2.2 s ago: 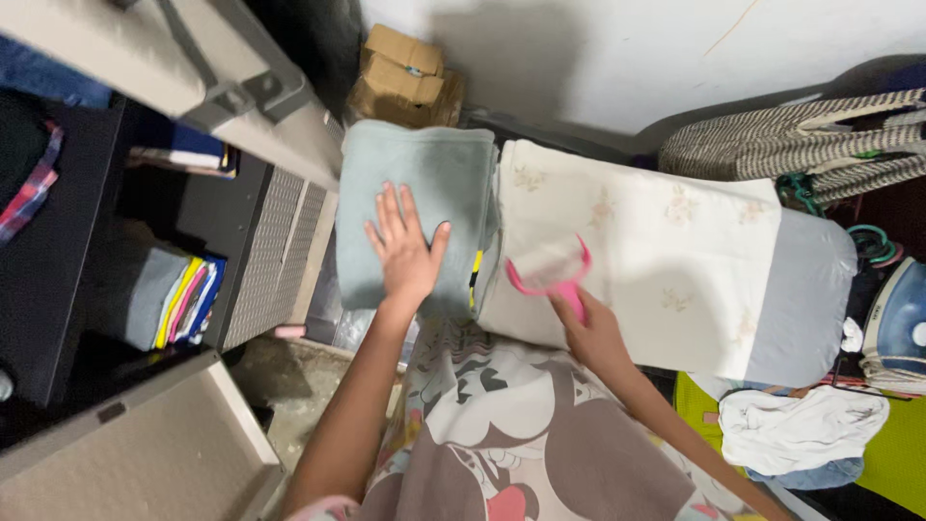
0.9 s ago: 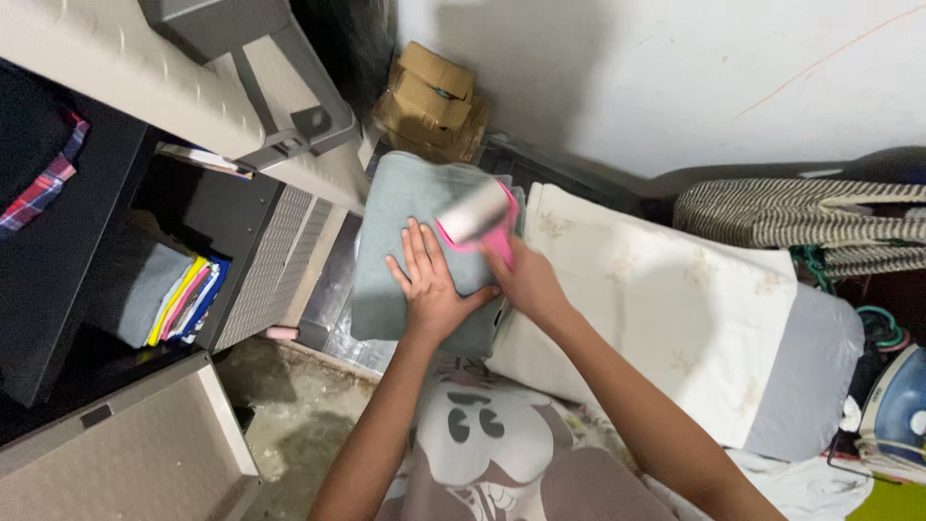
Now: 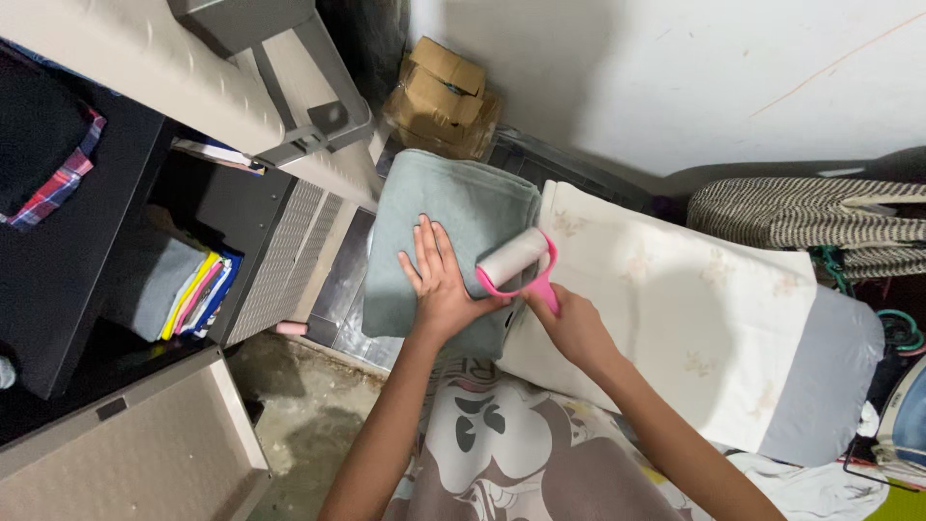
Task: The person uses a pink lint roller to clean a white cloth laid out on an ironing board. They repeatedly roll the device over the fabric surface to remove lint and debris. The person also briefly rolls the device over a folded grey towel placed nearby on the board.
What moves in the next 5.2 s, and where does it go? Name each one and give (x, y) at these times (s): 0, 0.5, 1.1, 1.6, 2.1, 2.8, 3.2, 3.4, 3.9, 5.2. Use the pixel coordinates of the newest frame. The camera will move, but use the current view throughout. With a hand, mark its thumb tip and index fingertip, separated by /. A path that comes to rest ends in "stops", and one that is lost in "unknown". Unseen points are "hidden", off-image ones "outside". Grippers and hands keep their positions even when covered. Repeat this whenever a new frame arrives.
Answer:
pink lint roller: (519, 269) (467, 198) (603, 336) (608, 299) (802, 400) outside (800, 414) (796, 406) (777, 442) (621, 253)
white floral cloth: (658, 311) (658, 311) (658, 311) (658, 311) (649, 315) (675, 335) (681, 345) (681, 343) (708, 311) (708, 311)
left hand: (509, 299)/(431, 222) (509, 299)/(430, 224) (541, 338)/(522, 281) (565, 352)/(555, 300) (575, 333)/(547, 296) (618, 245)/(582, 214) (570, 342)/(550, 335) (564, 333)/(546, 337) (603, 384)/(597, 358) (561, 255)/(546, 227)
right hand: (526, 293)/(544, 304) (472, 222)/(495, 231) (600, 366)/(598, 371) (597, 327)/(599, 331) (764, 410)/(784, 420) (895, 314)/(908, 316) (793, 438)/(815, 423) (791, 440)/(807, 420) (788, 476)/(801, 455) (623, 278)/(626, 284)

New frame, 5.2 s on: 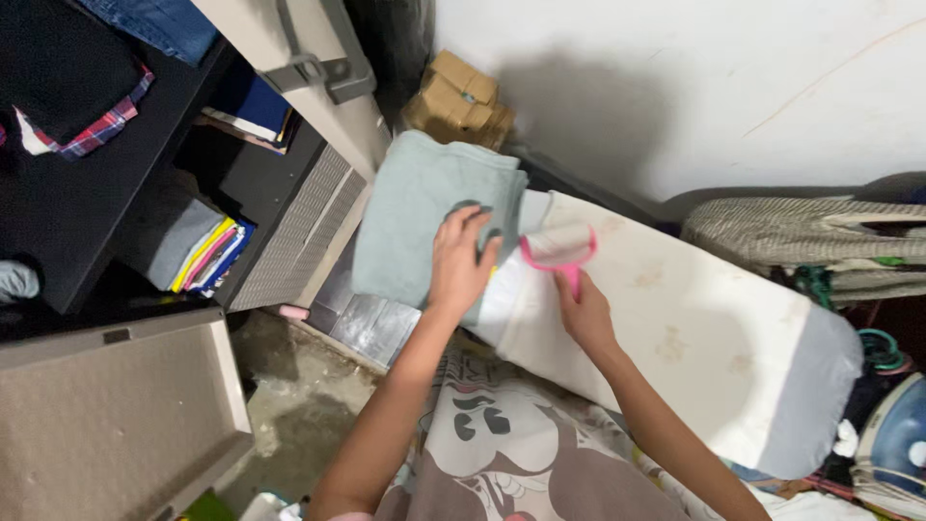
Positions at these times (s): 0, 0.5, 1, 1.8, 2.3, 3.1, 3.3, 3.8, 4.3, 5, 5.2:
pink lint roller: (560, 253) (563, 239) (560, 348) (565, 315) (564, 324) (571, 339) (564, 295) (582, 347) (556, 246) (559, 288) (588, 325)
left hand: (496, 244)/(484, 215) (500, 226)/(480, 178) (496, 232)/(479, 186) (498, 238)/(487, 195) (496, 238)/(483, 199) (490, 226)/(473, 250) (478, 227)/(477, 233) (482, 227)/(478, 239) (505, 251)/(499, 255) (526, 326)/(496, 297) (521, 315)/(505, 310)
right hand: (558, 276)/(564, 286) (556, 258)/(566, 262) (555, 373)/(560, 379) (562, 340)/(570, 338) (563, 347)/(570, 343) (567, 362)/(580, 363) (560, 318)/(568, 316) (580, 370)/(595, 365) (557, 272)/(571, 288) (559, 307)/(563, 301) (594, 348)/(594, 338)

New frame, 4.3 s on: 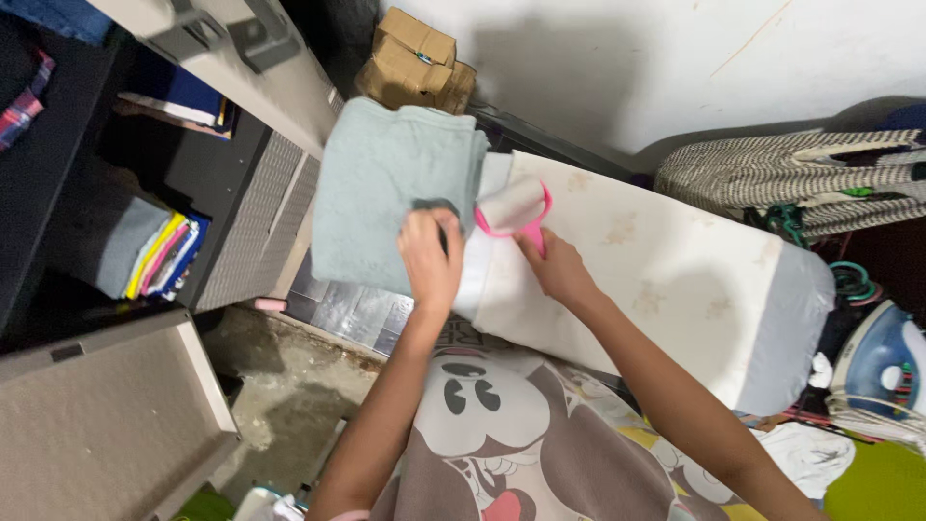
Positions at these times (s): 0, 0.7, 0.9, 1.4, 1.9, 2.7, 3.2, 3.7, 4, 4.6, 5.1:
pink lint roller: (515, 213) (521, 255) (554, 289) (681, 357) (689, 344) (640, 284) (672, 277) (642, 349) (660, 278) (658, 359) (686, 238)
left hand: (457, 223)/(452, 228) (493, 297)/(460, 271) (489, 287)/(472, 283) (513, 298)/(486, 280) (609, 338)/(573, 273) (579, 325)/(560, 258) (597, 319)/(597, 240) (592, 315)/(591, 238) (590, 318)/(590, 240) (594, 326)/(591, 246) (597, 309)/(552, 254)
right hand: (518, 239)/(535, 254) (523, 274)/(528, 268) (561, 312)/(562, 302) (690, 389)/(687, 385) (694, 374)/(689, 365) (640, 307)/(641, 312) (665, 292)/(660, 302) (638, 368)/(632, 382) (651, 291)/(649, 301) (657, 382)/(654, 394) (682, 255)/(680, 273)

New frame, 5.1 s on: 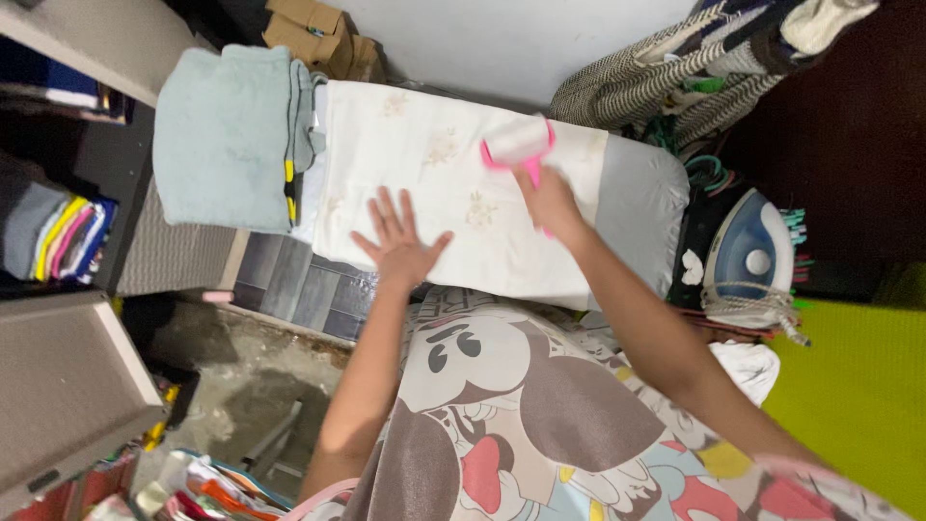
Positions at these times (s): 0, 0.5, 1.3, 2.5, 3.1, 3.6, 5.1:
pink lint roller: (518, 149) (562, 252) (575, 197) (375, 148) (394, 195) (301, 55) (327, 102)
white floral cloth: (460, 192) (460, 192) (439, 200) (422, 158) stops
left hand: (454, 236)/(401, 190) (441, 225)/(378, 190) (337, 177)/(301, 161) (315, 168)/(312, 176) (297, 141)/(290, 156) (290, 137)/(289, 155) (300, 145)/(302, 159)
right hand: (515, 165)/(527, 187) (565, 272)/(580, 269) (558, 232)/(580, 220) (371, 164)/(400, 164) (389, 210)/(424, 207) (295, 73)/(329, 96) (315, 124)/(352, 141)

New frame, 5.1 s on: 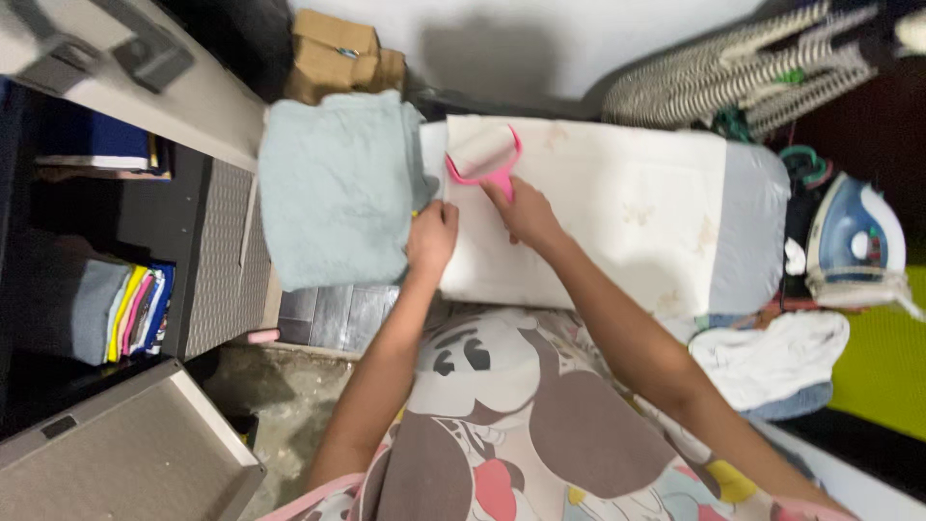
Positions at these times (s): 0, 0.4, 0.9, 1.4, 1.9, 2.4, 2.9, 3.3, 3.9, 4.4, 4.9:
pink lint roller: (486, 161) (588, 286) (553, 165) (651, 265) (551, 146) (659, 239) (608, 222) (607, 205) (616, 293) (639, 141) (673, 293)
left hand: (449, 204)/(445, 215) (432, 209)/(422, 223) (513, 236)/(465, 201) (571, 264)/(505, 205) (585, 256)/(513, 207) (589, 251)/(515, 201) (548, 220)/(519, 176) (559, 232)/(538, 155) (554, 226)/(535, 157) (596, 244)/(569, 163) (613, 242)/(576, 163)
right hand: (485, 188)/(507, 194) (589, 314)/(600, 309) (552, 186)/(564, 191) (664, 286)/(673, 278) (557, 167)/(578, 175) (674, 265)/(666, 256) (610, 244)/(622, 248) (604, 225)/(602, 235) (617, 316)/(610, 333) (631, 157)/(630, 189) (681, 318)/(694, 330)

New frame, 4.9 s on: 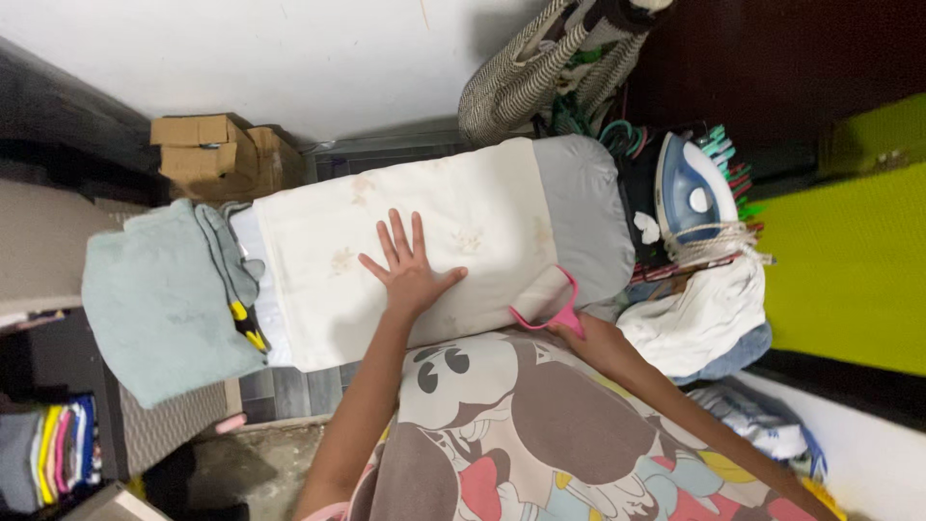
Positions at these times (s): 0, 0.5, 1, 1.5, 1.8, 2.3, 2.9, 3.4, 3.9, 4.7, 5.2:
pink lint roller: (547, 304) (454, 187) (528, 249) (504, 228) (554, 298) (433, 279) (326, 175) (390, 282) (331, 227) (328, 232) (448, 275)
left hand: (469, 275)/(411, 214) (481, 274)/(407, 231) (483, 277)/(405, 231) (478, 277)/(406, 225) (456, 298)/(400, 232) (350, 284)/(280, 256) (333, 265)/(290, 252) (298, 249)/(290, 253) (314, 261)/(310, 248) (314, 274)/(302, 274) (360, 293)/(315, 252)
right hand: (555, 328)/(577, 333) (458, 209)/(475, 214) (539, 271)/(541, 265) (510, 254)/(507, 243) (559, 321)/(570, 325) (445, 298)/(463, 305) (325, 199)/(355, 211) (391, 304)/(415, 294) (330, 247)/(357, 252) (331, 252)/(353, 251) (450, 295)/(464, 294)

